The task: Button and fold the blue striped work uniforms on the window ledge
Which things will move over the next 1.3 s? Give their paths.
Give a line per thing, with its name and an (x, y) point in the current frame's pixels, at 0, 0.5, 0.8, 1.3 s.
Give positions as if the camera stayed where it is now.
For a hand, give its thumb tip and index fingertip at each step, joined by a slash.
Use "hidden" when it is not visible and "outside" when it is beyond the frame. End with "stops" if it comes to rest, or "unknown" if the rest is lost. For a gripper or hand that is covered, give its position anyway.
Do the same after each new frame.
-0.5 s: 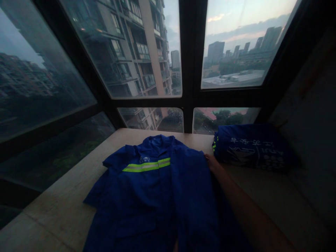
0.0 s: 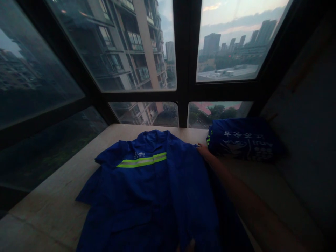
blue work shirt with neon stripes: (152, 193) (152, 196) (154, 201) (156, 199)
right hand: (196, 147)/(197, 142) (219, 191)/(216, 188) (216, 192)/(213, 175) (231, 215)/(231, 196)

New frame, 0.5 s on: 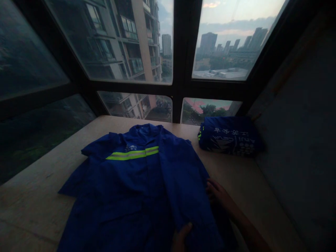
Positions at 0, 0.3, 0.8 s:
right hand: (207, 181)/(204, 179) (204, 181)/(202, 167) (216, 202)/(217, 186)

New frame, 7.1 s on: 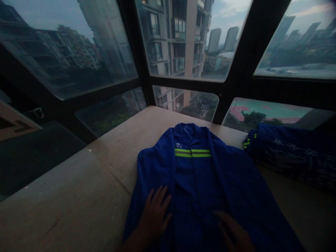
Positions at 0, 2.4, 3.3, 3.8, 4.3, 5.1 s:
blue work shirt with neon stripes: (194, 188) (189, 186) (177, 186) (177, 181) (188, 186) (206, 187)
left hand: (167, 211)/(172, 195) outside/(253, 242) (193, 243)/(193, 220) (204, 244)/(213, 222) outside/(234, 230) (163, 153)/(161, 150)
right hand: (217, 226)/(211, 217) (255, 187)/(251, 176) (194, 148)/(196, 144) (197, 156)/(194, 151) (206, 160)/(200, 153) (231, 165)/(223, 159)

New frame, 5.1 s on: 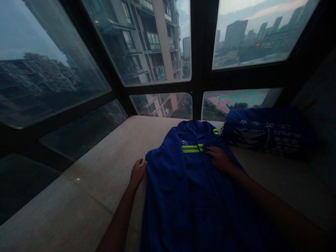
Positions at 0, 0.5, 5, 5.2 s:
blue work shirt with neon stripes: (193, 185) (194, 173) (211, 187) (211, 188)
left hand: (146, 161)/(144, 159) (154, 151)/(155, 152) unknown
right hand: (213, 157)/(206, 153) (168, 137)/(164, 134) (189, 147)/(188, 143) (191, 151)/(190, 147)

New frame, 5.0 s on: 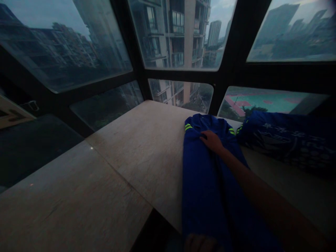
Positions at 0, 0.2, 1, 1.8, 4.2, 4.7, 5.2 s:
blue work shirt with neon stripes: (216, 178) (217, 179) (216, 174) (208, 174) (207, 163) (204, 158) (203, 161)
right hand: (201, 138)/(200, 135) (202, 142)/(201, 139) (192, 148)/(191, 141) (215, 164)/(210, 157) (197, 134)/(198, 131) (233, 157)/(231, 156) (234, 167)/(234, 164)

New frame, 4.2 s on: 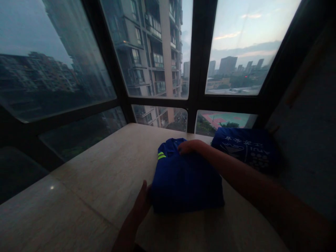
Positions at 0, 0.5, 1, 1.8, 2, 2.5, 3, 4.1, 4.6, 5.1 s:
blue work shirt with neon stripes: (186, 178) (185, 175) (186, 178) (188, 191) (190, 195) (192, 207) (189, 198) (189, 204) stops
left hand: (148, 179)/(163, 184) (161, 177)/(162, 177) (162, 184)/(160, 182) (177, 188)/(177, 174) (177, 192)/(177, 177) (178, 175)/(175, 172) (172, 152)/(173, 152) (167, 179)/(170, 170) (153, 206)/(163, 196) (146, 215)/(162, 217)
right hand: (176, 152)/(177, 149) (209, 169)/(209, 169) (212, 180)/(212, 177) (201, 182)/(194, 173) (202, 186)/(195, 176) (194, 172)/(196, 175) (190, 152)/(191, 153) (207, 178)/(203, 175) (229, 208)/(218, 199) (228, 208)/(215, 206)

